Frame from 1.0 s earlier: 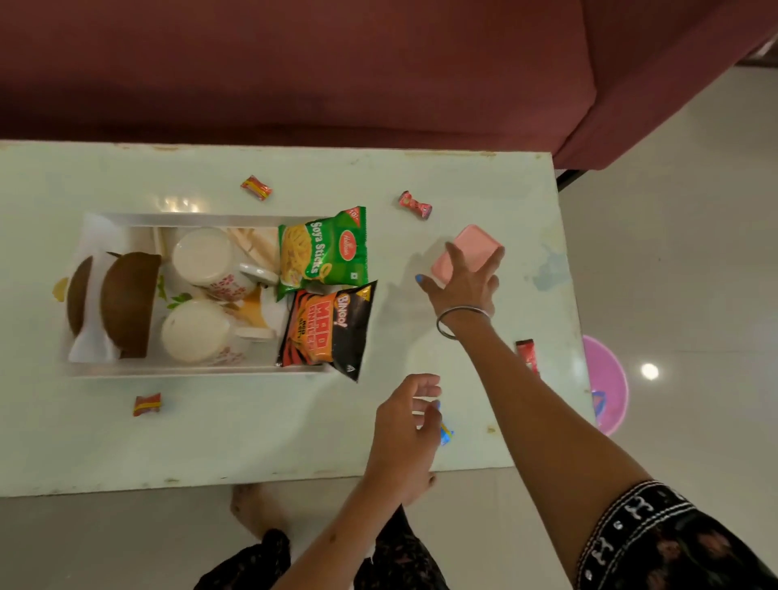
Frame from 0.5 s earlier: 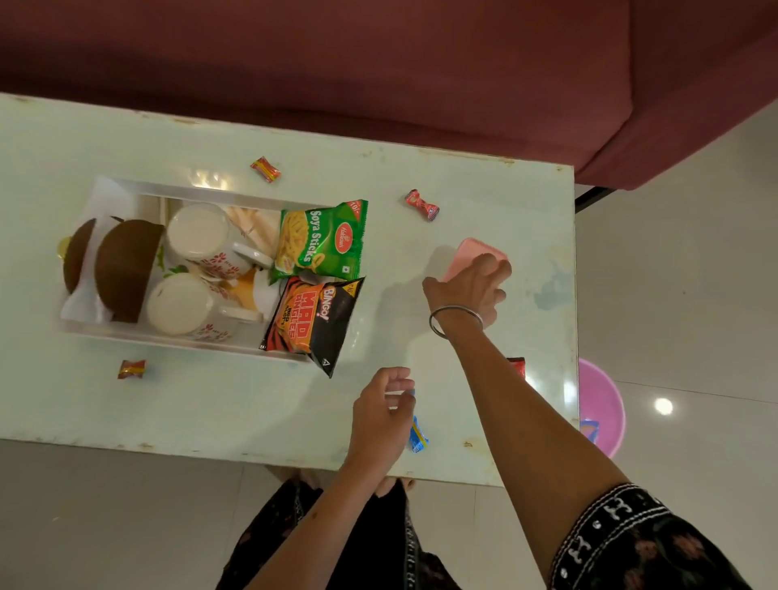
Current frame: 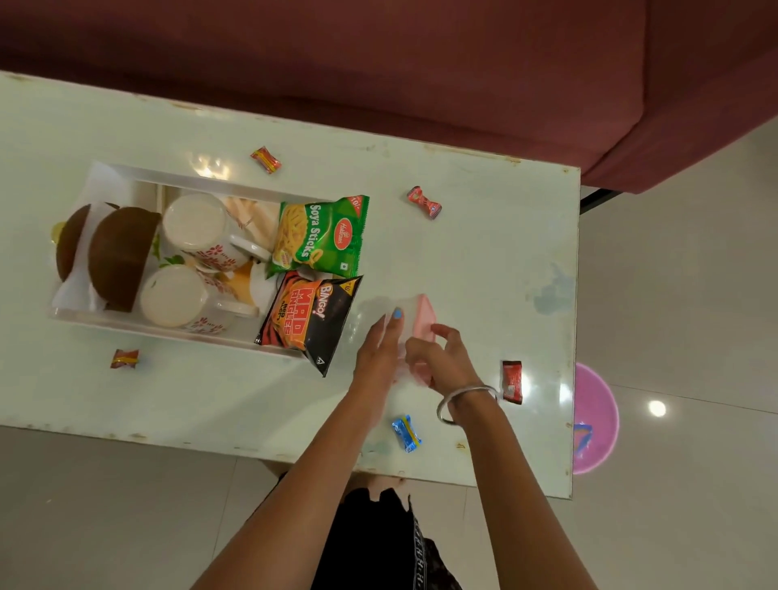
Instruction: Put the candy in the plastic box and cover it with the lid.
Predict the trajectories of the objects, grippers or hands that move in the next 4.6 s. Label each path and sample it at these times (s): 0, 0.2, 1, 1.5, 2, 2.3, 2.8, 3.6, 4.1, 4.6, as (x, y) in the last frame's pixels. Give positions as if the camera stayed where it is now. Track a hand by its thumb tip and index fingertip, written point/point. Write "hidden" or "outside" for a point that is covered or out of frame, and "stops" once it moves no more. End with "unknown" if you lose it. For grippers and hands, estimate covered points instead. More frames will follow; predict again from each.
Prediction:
pink plastic lid: (422, 328) (417, 335) (482, 303) stops
clear plastic box: (404, 341) (396, 342) (413, 354) (403, 332) stops
blue wrapped candy: (405, 433) (405, 433) (405, 433) (405, 433) (401, 427) (400, 431) (419, 395) (417, 321) stops
orange wrapped candy: (125, 359) (125, 359) (125, 359) (125, 359) (125, 359) hidden hidden (398, 337) (397, 328) (397, 328)
left hand: (399, 312)/(400, 319) (394, 314)/(396, 320) (403, 337)/(412, 349) (347, 387)/(349, 391) (154, 377)/(107, 353) (142, 379)/(144, 368) (354, 417)/(362, 403) (387, 354)/(392, 328) (398, 368)/(402, 342) (371, 307)/(378, 279)
right hand: (403, 348)/(424, 329) (396, 352)/(419, 335) (437, 329)/(452, 332) (441, 336)/(450, 326) (383, 436)/(414, 407) (394, 436)/(400, 424) (419, 387)/(420, 382) (494, 387)/(503, 370) (422, 325)/(421, 329) (420, 254)/(424, 227)

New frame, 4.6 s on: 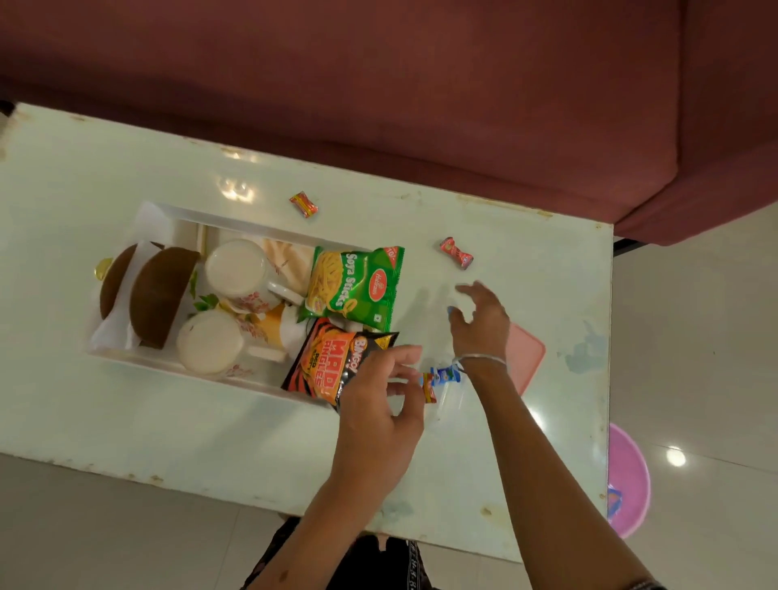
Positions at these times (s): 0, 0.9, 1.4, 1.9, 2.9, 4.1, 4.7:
pink plastic lid: (520, 358) (520, 358) (520, 358) (520, 358) (508, 363) (434, 391) (445, 392)
clear plastic box: (442, 389) (442, 389) (442, 389) (442, 389) (442, 389) (407, 405) hidden
orange wrapped candy: (304, 204) (343, 220) (371, 232) (437, 399) (441, 409) hidden hidden
pink-red wrapped candy: (456, 252) (435, 273) (448, 276) (474, 388) (416, 398) hidden hidden
left hand: (410, 372)/(420, 345) (289, 220)/(299, 207) (377, 244)/(385, 235) (424, 388)/(436, 374) (457, 505)/(455, 509) (411, 425)/(417, 387) (438, 429)/(428, 339)
right hand: (453, 308)/(457, 280) (441, 298)/(432, 273) (454, 286)/(447, 280) (461, 390)/(478, 386) (484, 364)/(517, 336) (413, 427)/(445, 350) (447, 429)/(464, 339)

